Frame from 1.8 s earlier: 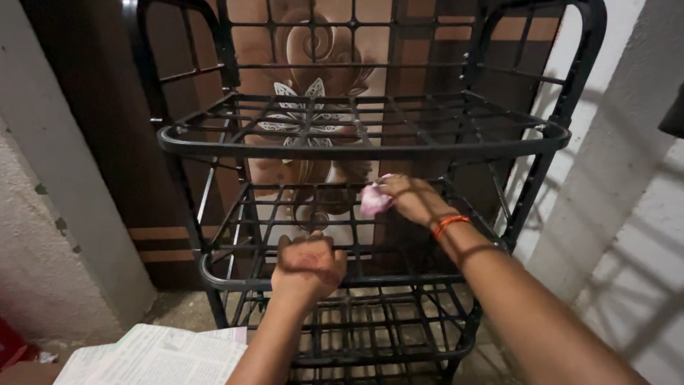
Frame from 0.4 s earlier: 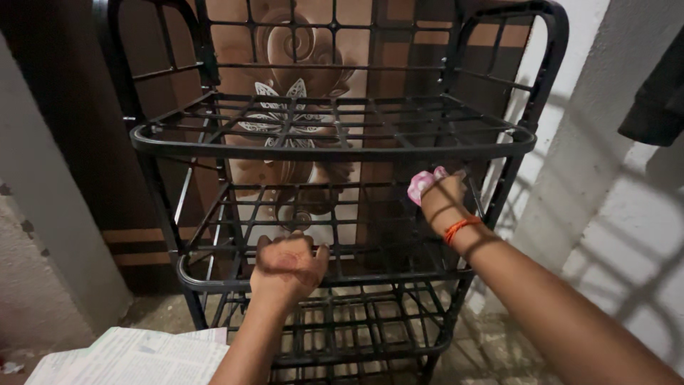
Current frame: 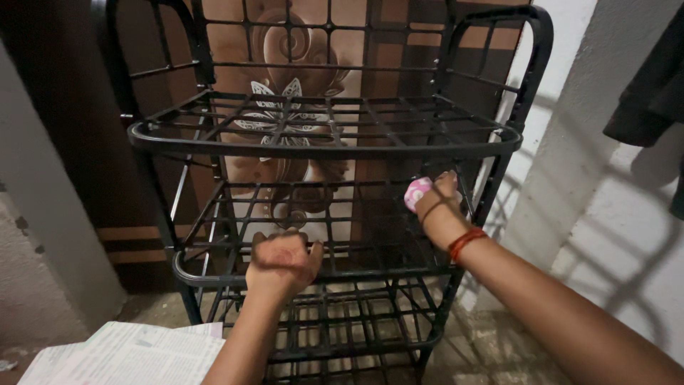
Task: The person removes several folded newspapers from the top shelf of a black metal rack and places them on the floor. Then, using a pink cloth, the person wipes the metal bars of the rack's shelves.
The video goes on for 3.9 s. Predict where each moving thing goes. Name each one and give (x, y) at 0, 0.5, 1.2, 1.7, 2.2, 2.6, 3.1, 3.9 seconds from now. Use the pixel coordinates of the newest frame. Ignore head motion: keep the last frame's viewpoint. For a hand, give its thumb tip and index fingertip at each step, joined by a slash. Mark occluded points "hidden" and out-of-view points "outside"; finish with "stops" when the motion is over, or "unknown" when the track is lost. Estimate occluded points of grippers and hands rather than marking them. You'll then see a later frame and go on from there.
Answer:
pink and white cloth: (419, 194) (410, 195) (431, 206) (423, 221) (381, 226) (379, 228) (343, 230) (328, 216)
left hand: (320, 245)/(300, 257) (320, 245)/(303, 251) (321, 246)/(302, 255) (320, 245)/(303, 251) (320, 242)/(306, 254) (326, 240)/(306, 251) (328, 250)/(307, 234) (316, 249)/(297, 193)
right hand: (434, 213)/(435, 202) (428, 208)/(429, 195) (442, 225)/(439, 222) (427, 237)/(431, 214) (368, 242)/(369, 231) (349, 256)/(343, 237) (357, 245)/(348, 209) (316, 232)/(312, 220)

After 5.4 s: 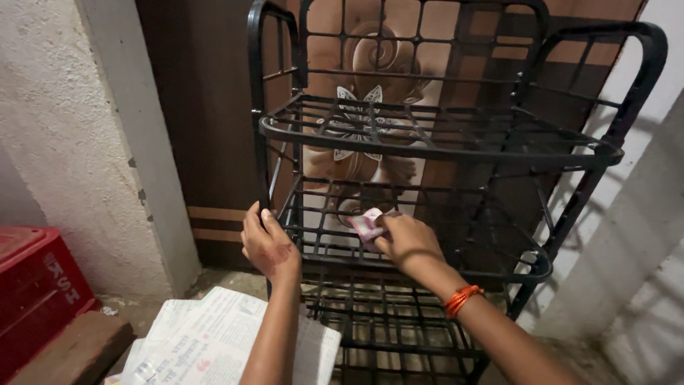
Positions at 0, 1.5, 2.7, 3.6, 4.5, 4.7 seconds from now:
pink and white cloth: (369, 226) (286, 202) (298, 191) (299, 187) (306, 180) (303, 187)
left hand: (266, 210)/(262, 202) (268, 210)/(265, 197) (275, 210)/(276, 199) stops
right hand: (377, 239)/(381, 228) (295, 203)/(291, 198) (313, 193)/(305, 191) (309, 194)/(302, 181) (304, 178)/(306, 180) (308, 184)/(301, 176)

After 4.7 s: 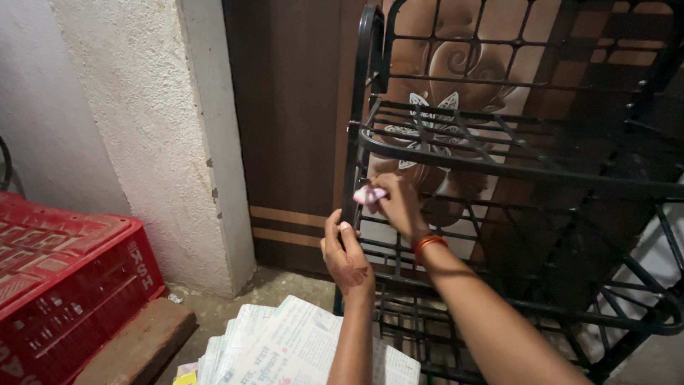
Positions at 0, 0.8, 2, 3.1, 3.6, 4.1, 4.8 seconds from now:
pink and white cloth: (370, 197) (365, 199) (361, 210) (374, 156) (429, 171) (533, 164) (523, 176)
left hand: (344, 225)/(342, 211) (345, 225)/(342, 210) (341, 225)/(339, 211) (336, 228)/(335, 214) (336, 227)/(334, 214) (334, 228)/(331, 214) (346, 229)/(326, 205)
right hand: (375, 194)/(368, 185) (374, 199)/(364, 194) (373, 215)/(360, 219) (372, 126)/(376, 119) (434, 145)/(417, 129) (544, 134)/(544, 116) (512, 145)/(520, 136)

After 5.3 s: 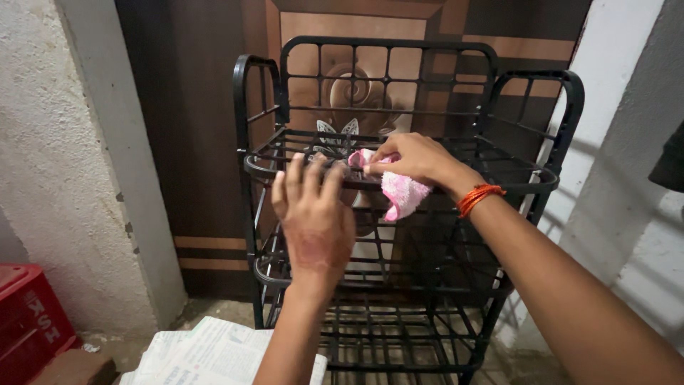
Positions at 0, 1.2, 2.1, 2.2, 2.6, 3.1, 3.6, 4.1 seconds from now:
pink and white cloth: (395, 185) (392, 176) (400, 176) (405, 176) (424, 171) (449, 172) (453, 157) (473, 166)
left hand: (336, 200)/(331, 159) (340, 217)/(340, 174) (338, 216)/(340, 175) stops
right hand: (368, 173)/(376, 163) (384, 155)/(382, 152) (398, 167)/(404, 160) (408, 166)/(412, 161) (435, 159)/(436, 158) (465, 148)/(461, 154) (483, 129)/(469, 143) (495, 123)/(479, 135)

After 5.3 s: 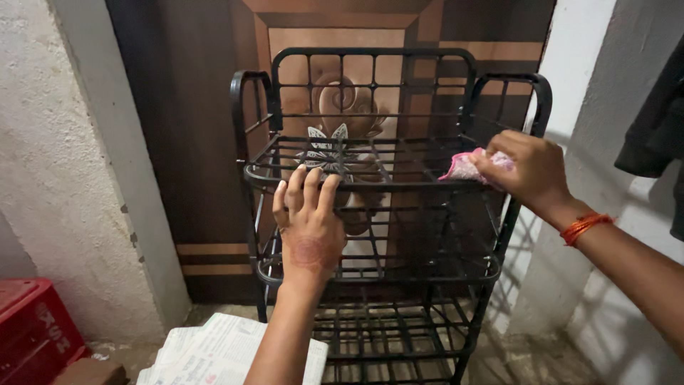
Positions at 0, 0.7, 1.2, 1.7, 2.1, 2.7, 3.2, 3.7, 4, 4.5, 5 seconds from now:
pink and white cloth: (472, 167) (497, 166) (479, 163) (387, 165) (368, 161) (407, 175) (417, 151) (409, 174) (409, 171) (415, 177) (414, 171)
right hand: (475, 158)/(493, 165) (496, 156)/(508, 162) (459, 163)/(475, 170) (361, 167)/(380, 170) (345, 165)/(361, 167) (401, 152)/(415, 152) (427, 123)/(428, 104) (414, 164)/(397, 157) (423, 161)/(401, 156) (420, 153)/(414, 160) (409, 160)/(421, 167)

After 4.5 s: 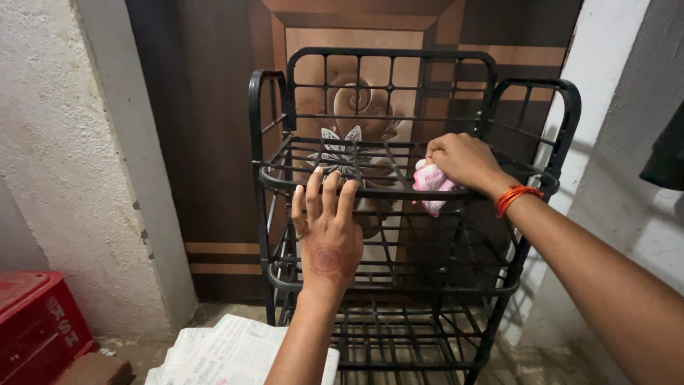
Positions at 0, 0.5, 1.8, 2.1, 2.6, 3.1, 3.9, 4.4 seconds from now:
pink and white cloth: (432, 182) (430, 176) (435, 161) (431, 173) (429, 175) (426, 174) (435, 172) (429, 179)
right hand: (437, 157)/(431, 164) (426, 165)/(437, 171) (445, 142)/(439, 136) (417, 175)/(442, 165) (427, 167)/(429, 161) (437, 165)/(423, 156) (449, 167)/(440, 158) (435, 161)/(424, 166)

